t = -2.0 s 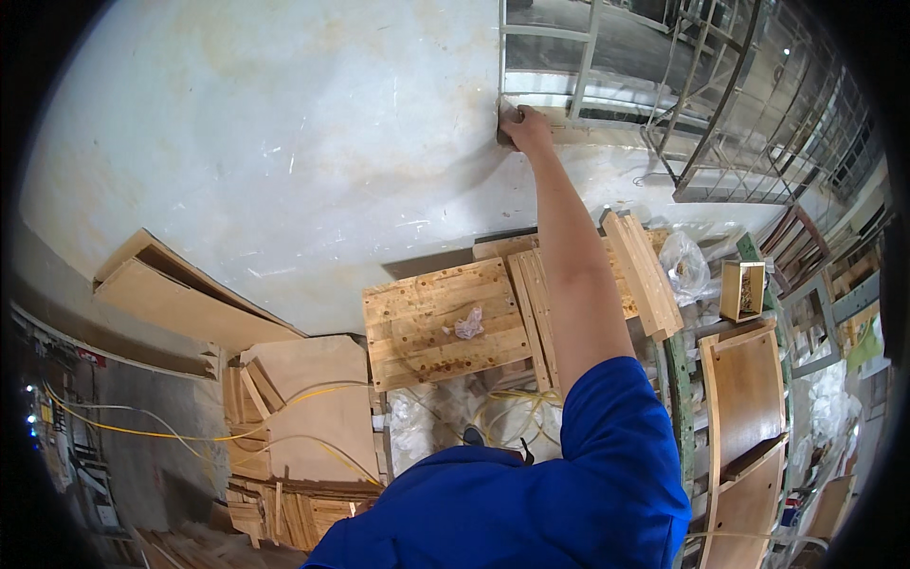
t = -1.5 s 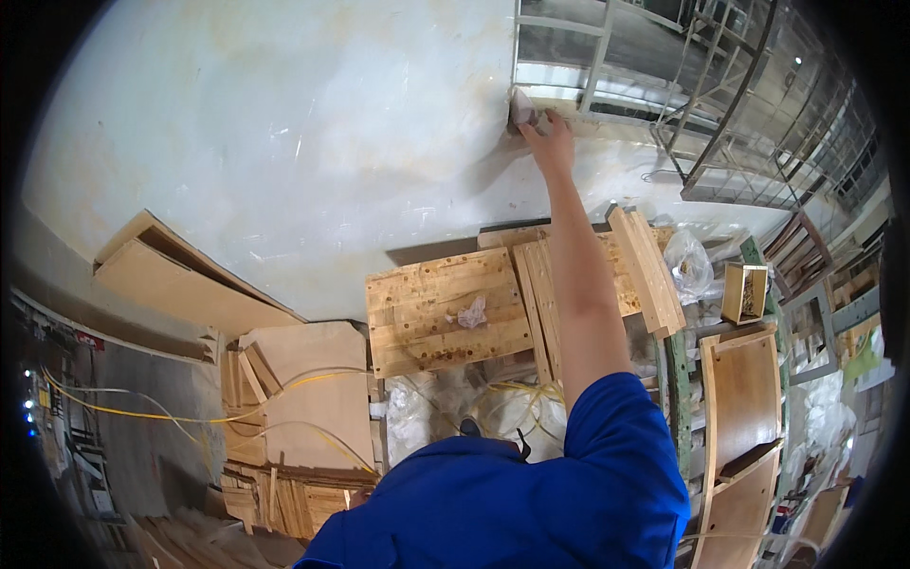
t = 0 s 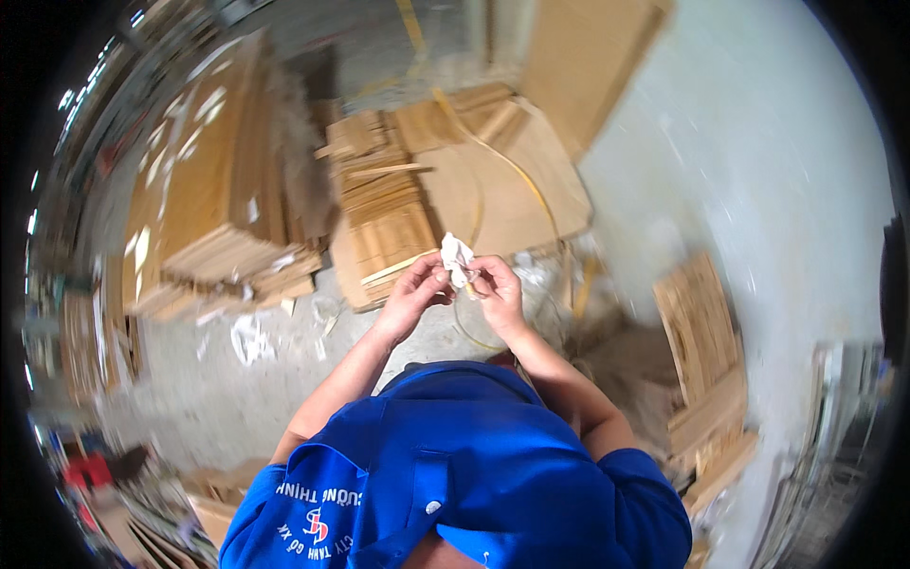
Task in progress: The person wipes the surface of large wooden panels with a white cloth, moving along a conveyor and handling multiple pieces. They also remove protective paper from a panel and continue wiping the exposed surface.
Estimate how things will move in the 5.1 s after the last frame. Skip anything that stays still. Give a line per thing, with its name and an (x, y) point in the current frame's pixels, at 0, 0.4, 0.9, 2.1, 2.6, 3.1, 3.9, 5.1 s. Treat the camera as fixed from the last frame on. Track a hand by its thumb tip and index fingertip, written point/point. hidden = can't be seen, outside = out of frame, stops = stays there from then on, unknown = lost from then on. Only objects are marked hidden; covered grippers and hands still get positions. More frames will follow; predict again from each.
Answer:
small white glue bag: (456, 259) (273, 323) (197, 352) (133, 440) (102, 428) (89, 428) (76, 371) (68, 318)
left hand: (445, 275)/(452, 261) (272, 333)/(273, 324) (197, 367)/(199, 366) (135, 447)/(137, 443) (103, 423)/(105, 423) (90, 428)/(89, 427) (77, 375)/(78, 376) (67, 319)/(71, 319)
right hand: (472, 277)/(471, 268) (291, 305)/(282, 311) (198, 341)/(199, 342) (129, 434)/(132, 436) (99, 419)/(99, 422) (88, 421)/(88, 422) (76, 371)/(77, 370) (68, 315)/(69, 316)

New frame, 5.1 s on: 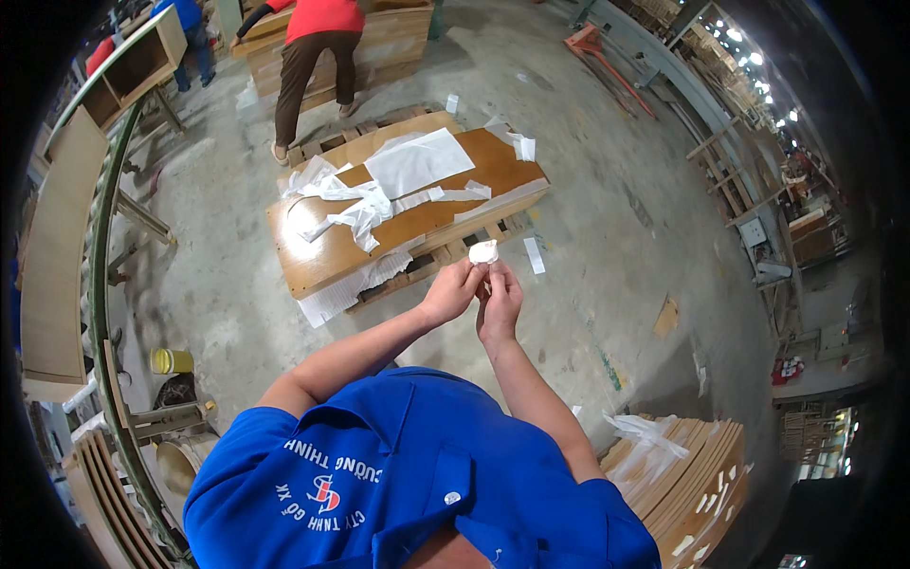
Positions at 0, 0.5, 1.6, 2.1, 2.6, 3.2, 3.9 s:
small white glue bag: (483, 253) (455, 180) (478, 201) (455, 196) (468, 175) (531, 167) (570, 178)
bunch of white foam wrapping sheets and strips: (391, 182) (391, 182) (384, 187) (350, 199) (399, 151) (461, 144) (491, 130)
left hand: (486, 267)/(484, 279) (460, 193)/(462, 196) (373, 209)/(374, 195) (312, 191)/(306, 196) (379, 173)/(358, 172) (445, 144)/(440, 141) (479, 132)/(476, 128)
right hand: (498, 267)/(489, 259) (464, 184)/(452, 174) (482, 198)/(476, 199) (460, 193)/(456, 193) (472, 172)/(465, 172) (533, 166)/(528, 164) (571, 178)/(568, 175)

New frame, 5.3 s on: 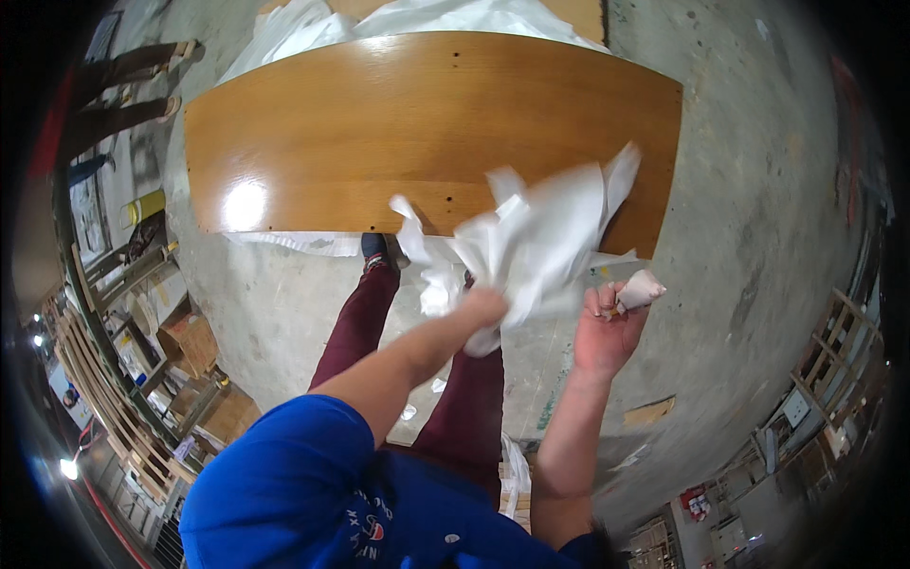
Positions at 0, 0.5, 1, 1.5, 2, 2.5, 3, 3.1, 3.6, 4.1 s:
small white glue bag: (638, 290) (670, 347) (663, 353) (670, 345) (676, 337) (681, 352) (693, 355) (698, 355) (689, 389) (684, 385)
bunch of white foam wrapping sheets and strips: (533, 249) (548, 299) (593, 283) (414, 298) (448, 289) (537, 340) (509, 274) (525, 318) (610, 316) (635, 284)
left hand: (495, 305)/(498, 293) (575, 282)/(546, 257) (604, 251)/(594, 245) (401, 274)/(388, 253) (430, 246)/(417, 231) (553, 394)/(563, 379) (530, 284)/(523, 269) (532, 357)/(536, 350) (622, 268)/(605, 263) (620, 255)/(626, 266)
right hand: (641, 307)/(639, 293) (667, 351)/(673, 337) (660, 357)/(666, 346) (667, 347)/(672, 336) (677, 348)/(679, 329) (680, 360)/(685, 344) (693, 365)/(700, 350) (697, 364)/(705, 350) (688, 391)/(697, 378) (682, 389)/(689, 380)

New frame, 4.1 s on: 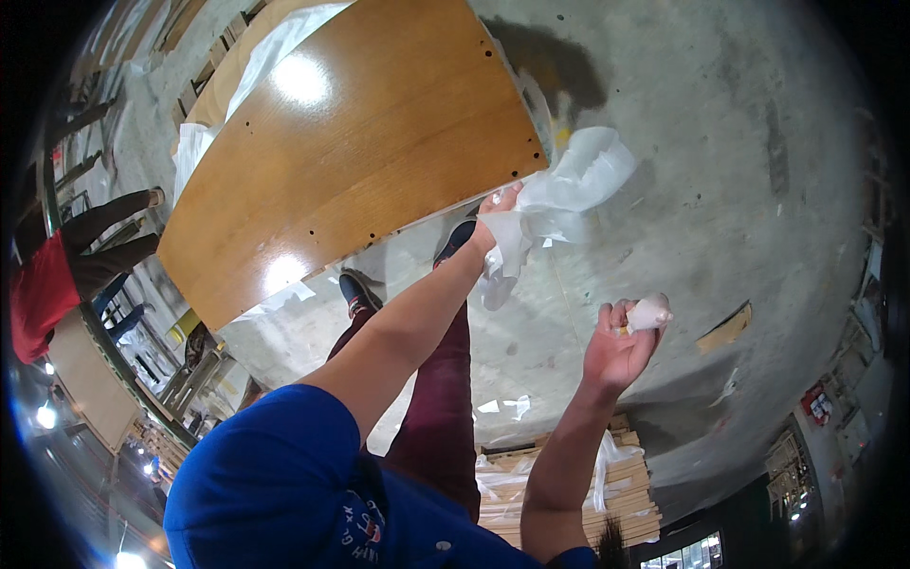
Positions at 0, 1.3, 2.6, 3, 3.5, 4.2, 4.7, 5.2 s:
small white glue bag: (648, 313) (239, 252) (158, 250) (153, 246) (153, 246) (159, 257) (176, 285) (177, 285)
bunch of white foam wrapping sheets and strips: (555, 199) (305, 387) (285, 359) (277, 365) (277, 362) (277, 359) (284, 362) (286, 367)
left hand: (509, 179)/(533, 185) (332, 408)/(320, 396) (290, 363)/(291, 356) (288, 376)/(283, 369) (290, 378)/(284, 371) (292, 380)/(282, 367) (295, 378)/(294, 370) (295, 379)/(296, 374)
right hand: (646, 320)/(655, 303) (239, 258)/(235, 231) (153, 253)/(154, 247) (147, 251)/(147, 243) (147, 252)/(147, 242) (155, 262)/(156, 253) (172, 290)/(173, 282) (173, 289)/(173, 282)

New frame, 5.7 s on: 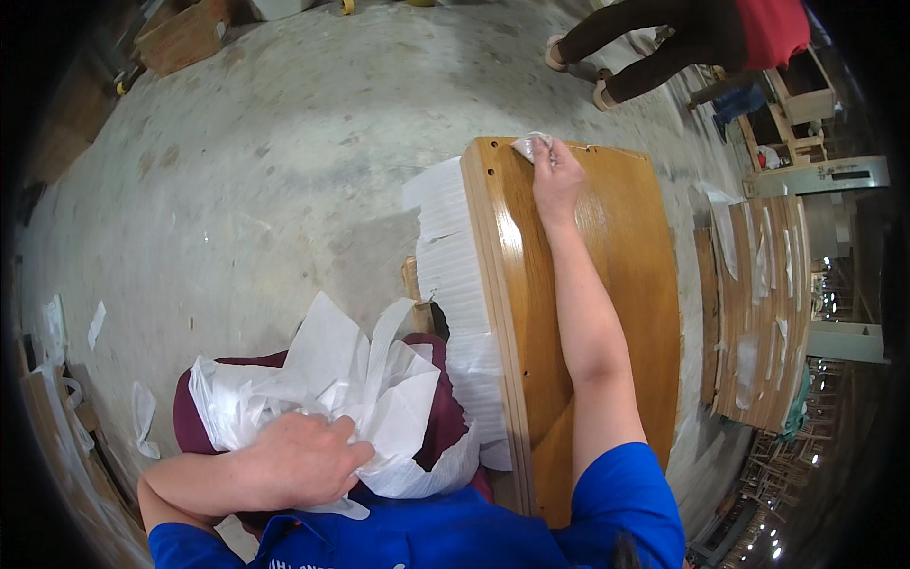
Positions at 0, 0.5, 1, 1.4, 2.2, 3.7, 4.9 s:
small white glue bag: (530, 145) (523, 156) (514, 169) (514, 169) (544, 315) (556, 455) (550, 511)
bunch of white foam wrapping sheets and strips: (334, 395) (332, 396) (323, 398) (306, 399) (242, 325) (353, 274) (327, 303)
left hand: (351, 477)/(349, 456) (349, 482)/(348, 458) (344, 471)/(344, 449) (332, 446)/(327, 425) (239, 307)/(235, 296) (354, 254)/(345, 247) (360, 317)/(351, 297)

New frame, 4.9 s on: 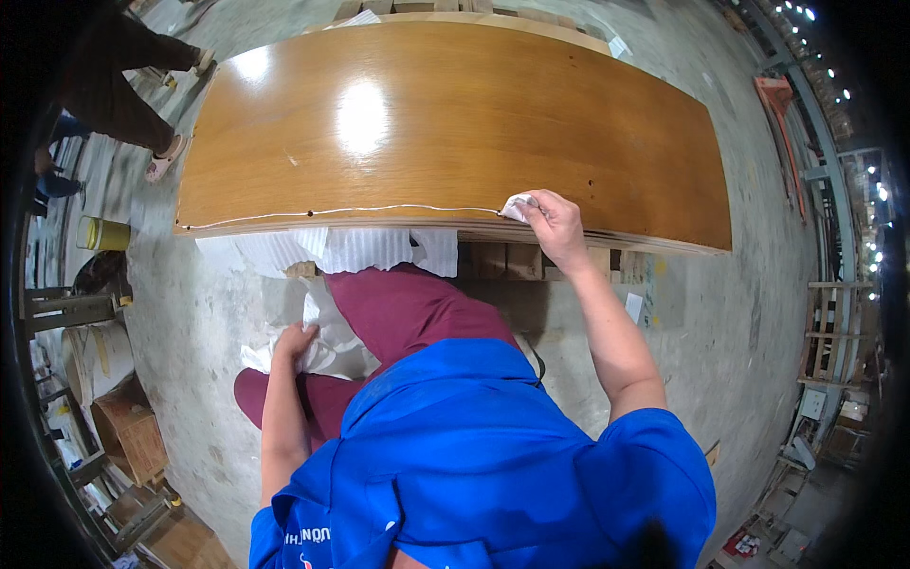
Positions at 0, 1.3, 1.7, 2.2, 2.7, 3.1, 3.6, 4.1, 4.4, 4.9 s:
small white glue bag: (518, 208) (657, 236) (680, 242) (728, 256) (731, 257) (735, 249) (734, 209) (728, 178) (728, 170) (720, 130)
bunch of white foam wrapping sheets and strips: (306, 349) (300, 328) (303, 324) (299, 323) (304, 328) (304, 331) (310, 338) (305, 335) (309, 337) (313, 345)
left hand: (319, 326)/(310, 327) (332, 325)/(315, 325) (332, 322)/(316, 323) (340, 321)/(332, 315) (342, 320)/(336, 316) (349, 320)/(335, 315) (337, 319)/(319, 317) (342, 311)/(322, 314) (341, 314)/(324, 314) (345, 318)/(321, 321)
right hand: (527, 206)/(524, 202) (666, 235)/(665, 233) (689, 240)/(688, 240) (735, 254)/(734, 255) (739, 253)/(737, 255) (743, 245)/(742, 249) (741, 203)/(740, 206) (734, 173)/(736, 175) (734, 165)/(734, 168) (726, 125)/(726, 128)

